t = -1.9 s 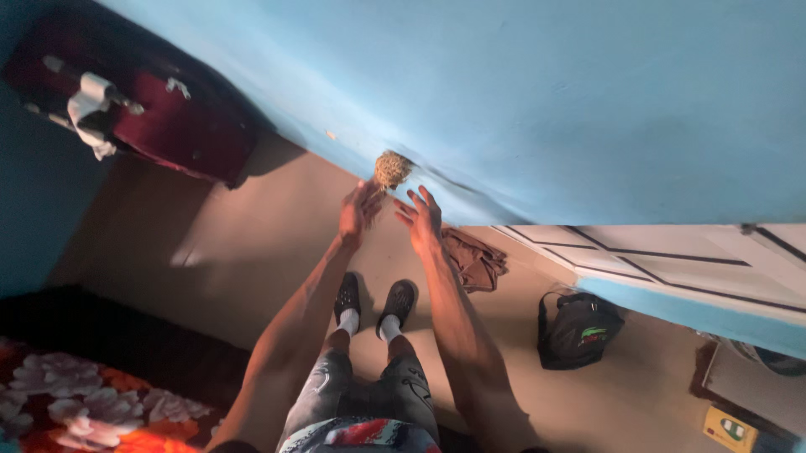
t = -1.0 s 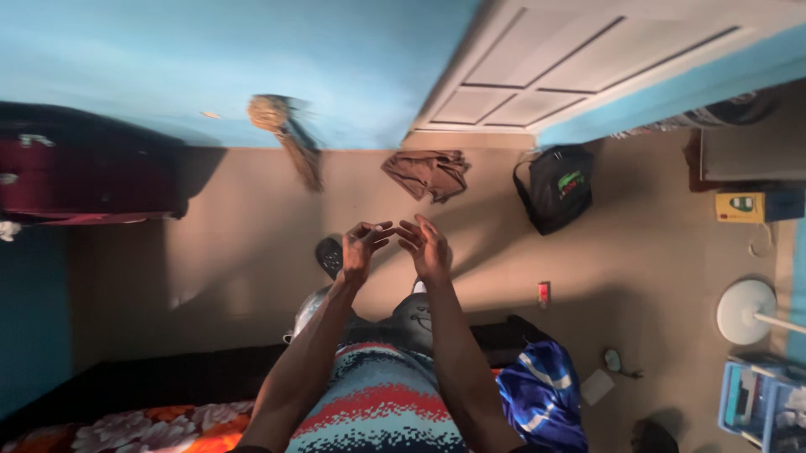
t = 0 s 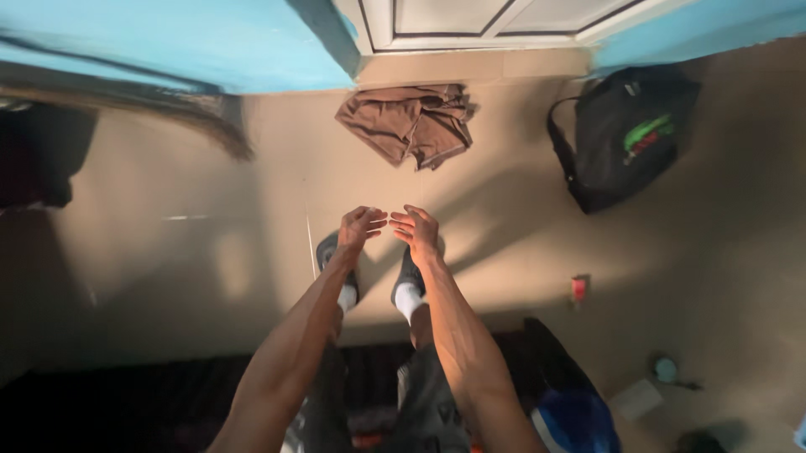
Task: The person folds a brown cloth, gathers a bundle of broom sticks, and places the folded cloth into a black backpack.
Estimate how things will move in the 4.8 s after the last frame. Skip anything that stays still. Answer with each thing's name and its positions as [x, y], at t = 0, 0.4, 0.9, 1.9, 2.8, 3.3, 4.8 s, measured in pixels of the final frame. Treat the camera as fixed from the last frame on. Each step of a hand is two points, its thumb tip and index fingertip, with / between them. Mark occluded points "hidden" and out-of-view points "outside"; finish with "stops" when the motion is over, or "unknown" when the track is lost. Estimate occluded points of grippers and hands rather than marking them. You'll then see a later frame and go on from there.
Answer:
brown cloth: [408, 123] [408, 123] [409, 125] [395, 180] [490, 264] [570, 384] [587, 360]
left hand: [371, 209]/[379, 213] [360, 164]/[361, 166] [352, 128]/[354, 125] [358, 172]/[351, 169] [391, 252]/[398, 241] [392, 303]/[388, 281] [338, 282]/[390, 251]
right hand: [411, 210]/[405, 206] [399, 175]/[399, 170] [398, 163]/[401, 159] [439, 196]/[436, 190] [585, 265]/[576, 257] [749, 383]/[737, 373] outside/[794, 327]

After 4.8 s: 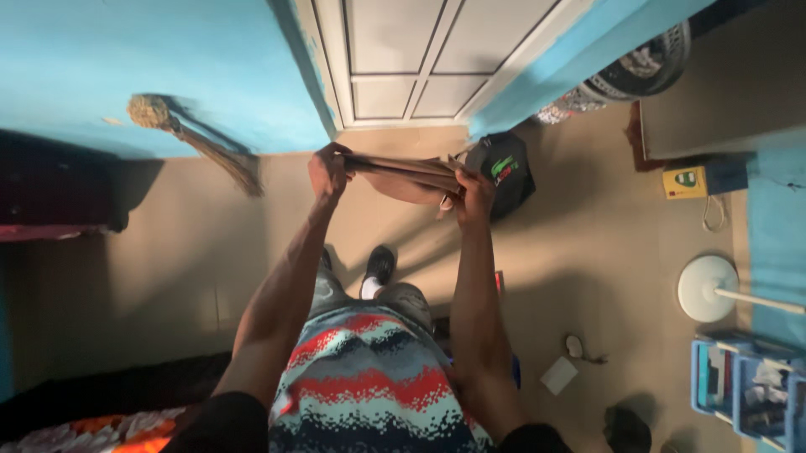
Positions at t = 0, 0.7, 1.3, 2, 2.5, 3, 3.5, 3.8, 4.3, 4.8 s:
brown cloth: [403, 176] [394, 189] [396, 196] [400, 202] [384, 203] [370, 213] [309, 243] [258, 248] [210, 255] [214, 264]
left hand: [337, 158]/[350, 153] [333, 179]/[347, 170] [337, 178]/[345, 174] [337, 185]/[348, 180] [328, 186]/[336, 187] [311, 217]/[319, 206] [259, 259]/[267, 258] [225, 275]/[230, 268] [204, 298]/[205, 292] [235, 278]/[241, 275]
right hand: [460, 173]/[458, 169] [447, 183]/[447, 185] [454, 187]/[455, 185] [453, 186]/[453, 186] [445, 194]/[446, 196] [421, 200]/[420, 193] [352, 218]/[348, 216] [295, 223]/[291, 222] [262, 242]/[258, 242] [266, 237]/[266, 236]

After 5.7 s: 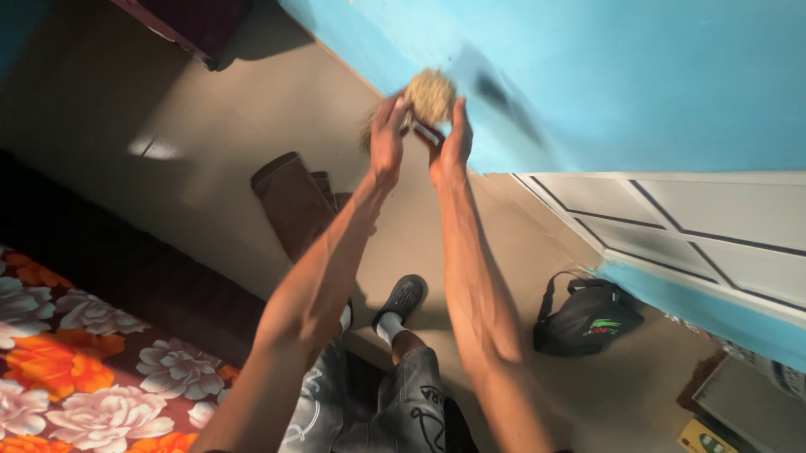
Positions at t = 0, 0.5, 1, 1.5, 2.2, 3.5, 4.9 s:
straw stick broom: [416, 107] [400, 224] [355, 216] [375, 243] [352, 183] [343, 208] [423, 292]
left hand: [401, 104]/[410, 90] [385, 251]/[388, 239] [360, 275]/[356, 256] [315, 275]/[329, 268] [300, 240]/[318, 234] [308, 244]/[329, 242] [387, 301]/[400, 301]
right hand: [464, 99]/[447, 93] [422, 260]/[414, 251] [360, 301]/[373, 278] [368, 294]/[368, 288] [345, 230]/[351, 219] [344, 275]/[354, 256] [406, 364]/[414, 346]

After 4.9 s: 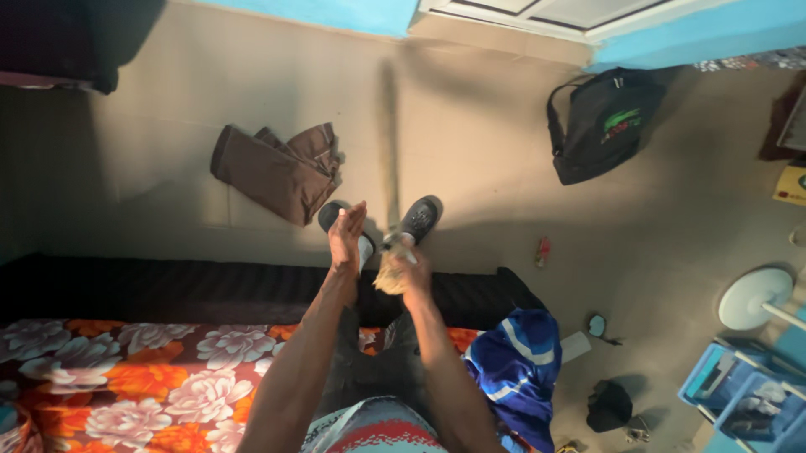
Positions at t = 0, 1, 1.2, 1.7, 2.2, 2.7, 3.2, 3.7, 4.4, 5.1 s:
straw stick broom: [390, 186] [414, 227] [457, 238] [402, 219] [462, 231] [387, 193] [459, 206] [416, 176] [403, 171] [447, 165]
left hand: [340, 212]/[360, 206] [387, 222]/[402, 220] [391, 225]/[407, 222] [389, 227]/[405, 226] [382, 222]/[398, 224] [369, 212]/[385, 213] [375, 210]/[393, 212] [384, 202]/[400, 202] [406, 194]/[420, 195] [420, 199]/[433, 200]
right hand: [394, 258]/[400, 239] [422, 288]/[424, 272] [454, 290]/[459, 277] [401, 294]/[408, 271] [433, 284]/[442, 271] [384, 252]/[385, 235] [432, 267]/[443, 251] [411, 238]/[416, 223] [413, 238]/[421, 220] [442, 242]/[445, 222]

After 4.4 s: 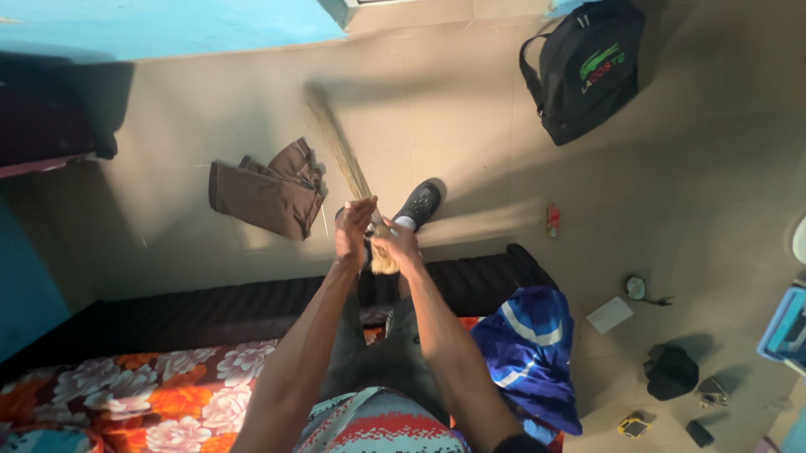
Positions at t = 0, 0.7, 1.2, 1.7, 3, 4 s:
straw stick broom: [353, 176] [393, 162] [451, 155] [432, 154] [470, 149] [455, 168]
left hand: [345, 203]/[367, 199] [362, 205]/[383, 201] [373, 199]/[393, 197] [386, 200]/[406, 199] [409, 194]/[425, 197] [419, 201]/[431, 209]
right hand: [374, 241]/[383, 220] [401, 240]/[405, 219] [442, 212]/[448, 200] [434, 213]/[442, 199] [445, 211]/[456, 200] [429, 220]/[435, 210]

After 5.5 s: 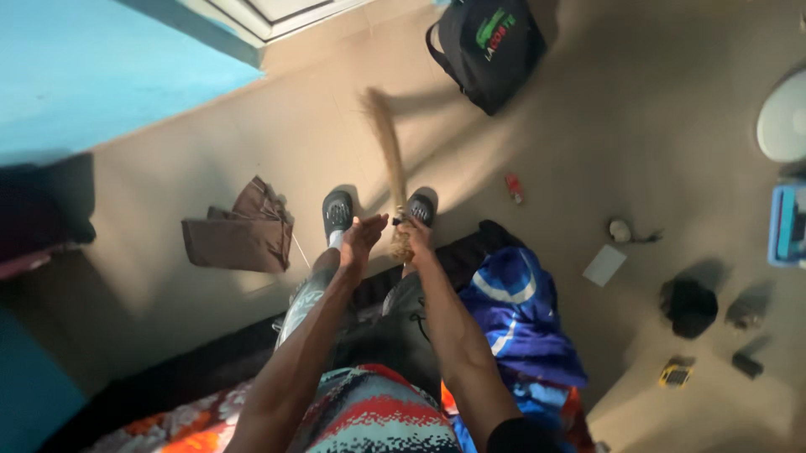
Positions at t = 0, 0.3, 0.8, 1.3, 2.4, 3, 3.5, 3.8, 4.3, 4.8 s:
straw stick broom: [394, 174] [452, 191] [402, 210] [442, 198] [401, 217] [265, 239] [130, 210] [79, 169] [42, 108] [45, 87]
left hand: [355, 221]/[378, 217] [374, 229]/[396, 224] [390, 240]/[412, 232] [386, 246]/[408, 235] [374, 255]/[395, 243] [229, 260]/[248, 237] [79, 240]/[104, 216] [15, 205]/[53, 179] outside/[26, 112] outside/[42, 103]
right hand: [396, 225]/[399, 210] [445, 232]/[447, 222] [426, 251]/[423, 242] [450, 252]/[455, 235] [417, 221]/[402, 230] [265, 230]/[267, 226] [144, 194]/[147, 192] [102, 152]/[104, 148] [49, 100]/[63, 88] [50, 76]/[77, 57]

